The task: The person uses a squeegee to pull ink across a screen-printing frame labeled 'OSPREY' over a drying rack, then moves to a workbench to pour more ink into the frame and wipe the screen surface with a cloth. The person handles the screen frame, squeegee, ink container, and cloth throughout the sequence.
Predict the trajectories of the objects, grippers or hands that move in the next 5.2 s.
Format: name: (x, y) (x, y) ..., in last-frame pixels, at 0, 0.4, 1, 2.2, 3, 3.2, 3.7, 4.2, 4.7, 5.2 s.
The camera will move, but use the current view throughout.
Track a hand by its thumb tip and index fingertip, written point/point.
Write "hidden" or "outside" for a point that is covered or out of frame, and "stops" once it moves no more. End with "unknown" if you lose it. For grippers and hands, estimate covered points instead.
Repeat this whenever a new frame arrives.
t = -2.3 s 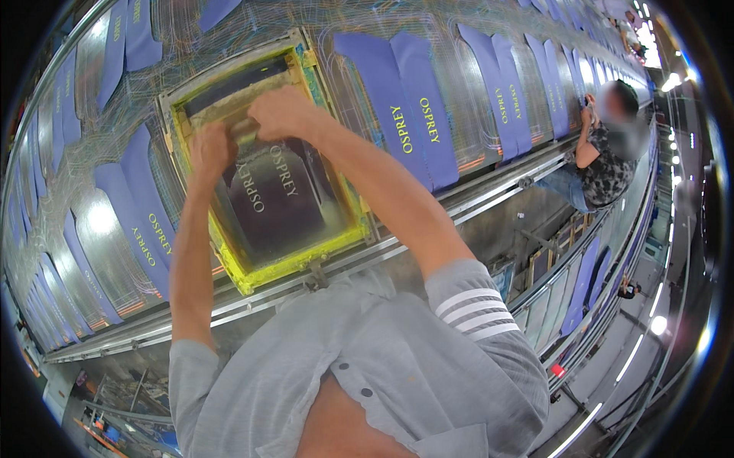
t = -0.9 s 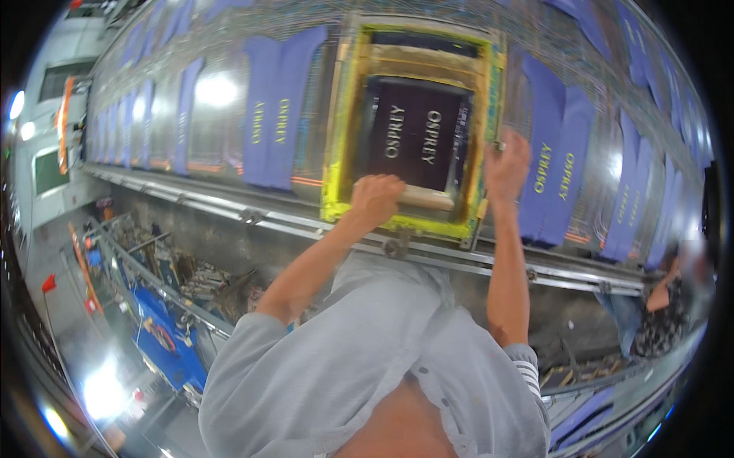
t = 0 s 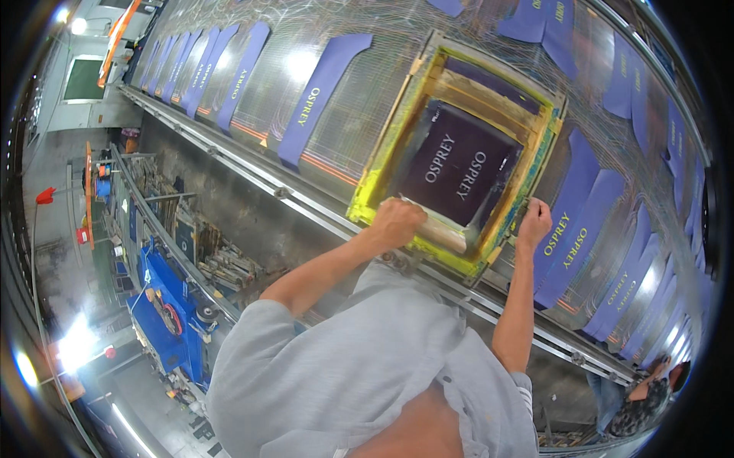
yellow-edged screen-printing frame: (461, 155) (463, 156) (462, 153) (462, 153) (379, 107) (332, 93) (269, 84) (273, 85) (265, 84) (265, 84)
wooden squeegee: (432, 227) (445, 199) (472, 156) (439, 225) (359, 172) (311, 147) (247, 131) (247, 130) (248, 114) (247, 130)
left hand: (407, 227)/(416, 221) (430, 202)/(432, 201) (455, 154)/(457, 152) (416, 217)/(422, 215) (341, 172)/(349, 166) (297, 147)/(302, 143) (237, 129)/(245, 125) (238, 128)/(244, 125) (243, 103)/(251, 104) (239, 129)/(247, 122)
right hand: (534, 200)/(532, 200) (537, 200)/(538, 200) (485, 161)/(484, 160) (464, 214)/(473, 201) (478, 136)/(472, 144) (419, 109)/(418, 115) (328, 97)/(330, 104) (339, 99)/(344, 104) (311, 98)/(323, 93) (322, 120)/(335, 101)

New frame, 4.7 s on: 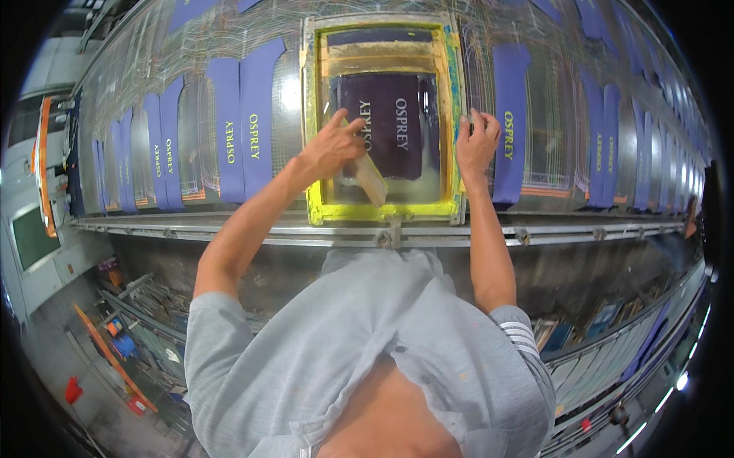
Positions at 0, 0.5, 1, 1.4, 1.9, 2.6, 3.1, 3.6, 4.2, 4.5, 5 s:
yellow-edged screen-printing frame: (383, 117) (383, 117) (383, 117) (383, 117) (383, 117) (383, 117) (383, 117) (383, 117) (381, 120) (306, 117) (249, 128)
wooden squeegee: (365, 169) (388, 192) (377, 152) (378, 132) (375, 134) (368, 135) (343, 147) (371, 205) (374, 211) (306, 204) (248, 207)
left hand: (343, 157)/(359, 154) (371, 196)/(379, 182) (353, 137)/(363, 140) (369, 114)/(367, 116) (370, 115)/(371, 116) (360, 116)/(361, 115) (332, 136)/(341, 135) (345, 200)/(359, 191) (352, 212)/(361, 202) (285, 208)/(291, 199) (230, 207)/(238, 200)
right hand: (463, 120)/(474, 111) (481, 143)/(487, 117) (384, 166)/(395, 149) (374, 156)/(388, 145) (369, 157)/(385, 142) (362, 161)/(378, 144) (341, 175)/(354, 160) (457, 158)/(481, 149) (482, 107)/(483, 108) (404, 105)/(406, 104) (328, 116)/(332, 116)

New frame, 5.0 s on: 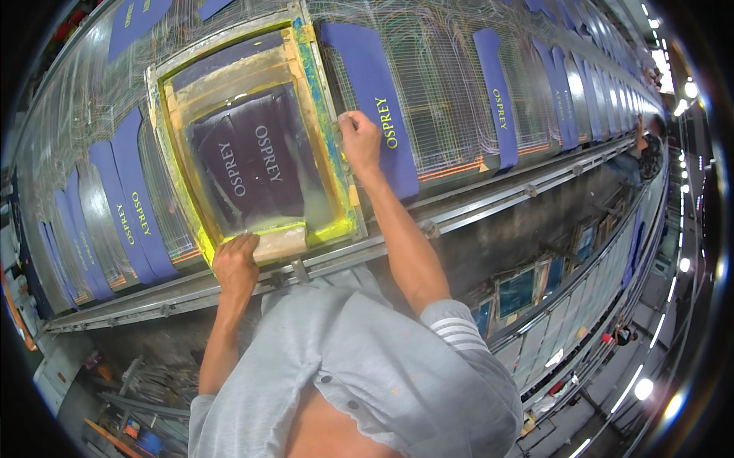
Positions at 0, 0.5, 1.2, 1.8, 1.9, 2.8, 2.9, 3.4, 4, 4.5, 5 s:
yellow-edged screen-printing frame: (247, 147) (247, 147) (247, 142) (248, 143) (247, 144) (248, 145) (247, 150) (248, 162) (253, 152) (244, 151) (244, 151)
wooden squeegee: (268, 242) (262, 243) (251, 253) (255, 257) (255, 256) (267, 236) (268, 238) (269, 235) (256, 181) (247, 118) (250, 145)
left hand: (246, 249)/(254, 237) (238, 253)/(250, 237) (235, 259)/(244, 241) (238, 262)/(244, 244) (239, 261)/(245, 243) (242, 246)/(251, 230) (244, 248)/(253, 232) (248, 245)/(255, 231) (241, 189)/(244, 187) (229, 130)/(236, 121) (231, 159)/(235, 152)
right hand: (344, 116)/(343, 116) (330, 119)/(331, 120) (324, 127)/(324, 131) (324, 129)/(323, 128) (324, 131)/(323, 133) (338, 117)/(336, 119) (339, 116)/(338, 117) (342, 111)/(342, 111) (337, 111)/(339, 108) (267, 116)/(264, 114) (271, 142)/(267, 142)

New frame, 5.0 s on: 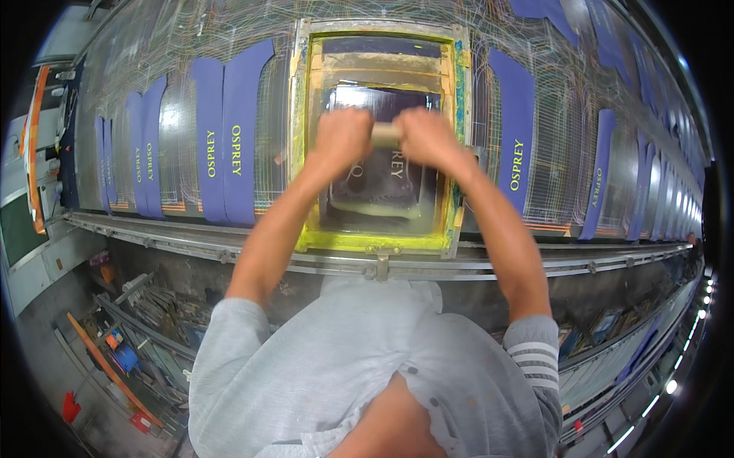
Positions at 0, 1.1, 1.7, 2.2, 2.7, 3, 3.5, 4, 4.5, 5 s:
yellow-edged screen-printing frame: (380, 137) (377, 143) (237, 136) (249, 138) (239, 142) (239, 142) (239, 142) (239, 142) (239, 142) (206, 133)
wooden squeegee: (385, 134) (378, 217) (237, 207) (235, 217) (232, 107) (235, 101) (231, 189) (224, 173) (230, 199) (200, 202)
left hand: (360, 139)/(365, 133) (349, 222)/(361, 210) (218, 209)/(228, 200) (221, 217)/(226, 208) (218, 114)/(226, 108) (218, 109)/(224, 105) (217, 190)/(227, 184) (216, 174)/(225, 163) (207, 203)/(220, 192) (179, 208)/(189, 195)
right hand: (409, 141)/(402, 138) (476, 129)/(477, 130) (315, 127)/(321, 131) (317, 123)/(323, 127) (241, 117)/(248, 108) (250, 103)/(253, 101) (245, 192)/(246, 187) (241, 174)/(243, 166) (300, 124)/(314, 122) (259, 121)/(265, 122)

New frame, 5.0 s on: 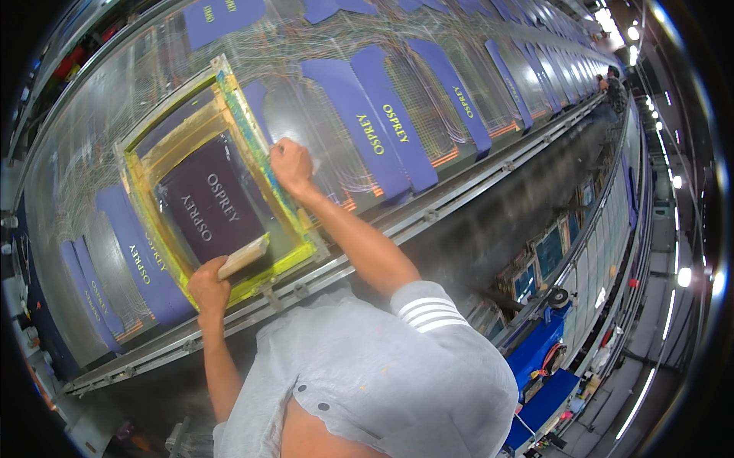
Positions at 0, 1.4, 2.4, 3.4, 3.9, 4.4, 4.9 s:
yellow-edged screen-printing frame: (212, 191) (160, 244) (162, 243) (162, 243) (129, 256) (108, 286) (106, 287)
wooden squeegee: (237, 260) (178, 314) (169, 295) (185, 291) (151, 314) (127, 338) (106, 302)
left hand: (216, 279)/(223, 259) (167, 319)/(168, 307) (159, 299)/(163, 290) (177, 302)/(177, 296) (145, 326)/(143, 316) (121, 350)/(121, 340) (100, 311)/(101, 301)
right hand: (275, 147)/(276, 150) (204, 199)/(208, 201) (180, 288)/(178, 286) (209, 192)/(218, 185) (160, 221)/(164, 225) (135, 257)/(140, 256) (119, 258)/(128, 255)

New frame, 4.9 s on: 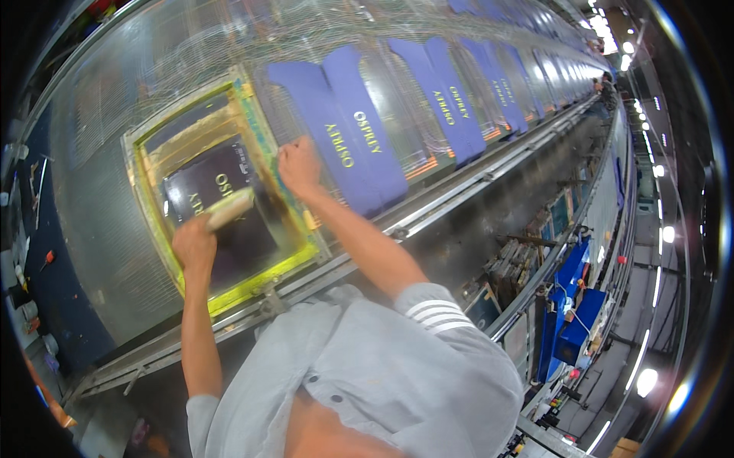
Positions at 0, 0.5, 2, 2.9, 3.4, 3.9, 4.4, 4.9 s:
yellow-edged screen-printing frame: (220, 195) (218, 199) (218, 199) (223, 183) (172, 250) hidden hidden (109, 443)
wooden squeegee: (221, 214) (216, 181) (256, 272) (173, 240) (117, 288) hidden hidden outside
left hand: (204, 229)/(210, 213) (201, 194)/(205, 190) (241, 283)/(244, 270) (167, 246)/(178, 245) (102, 312)/(124, 277) unknown
right hand: (279, 147)/(284, 149) (236, 177)/(235, 174) (302, 217)/(304, 205) (293, 110)/(296, 121) (284, 99)/(293, 117) unknown

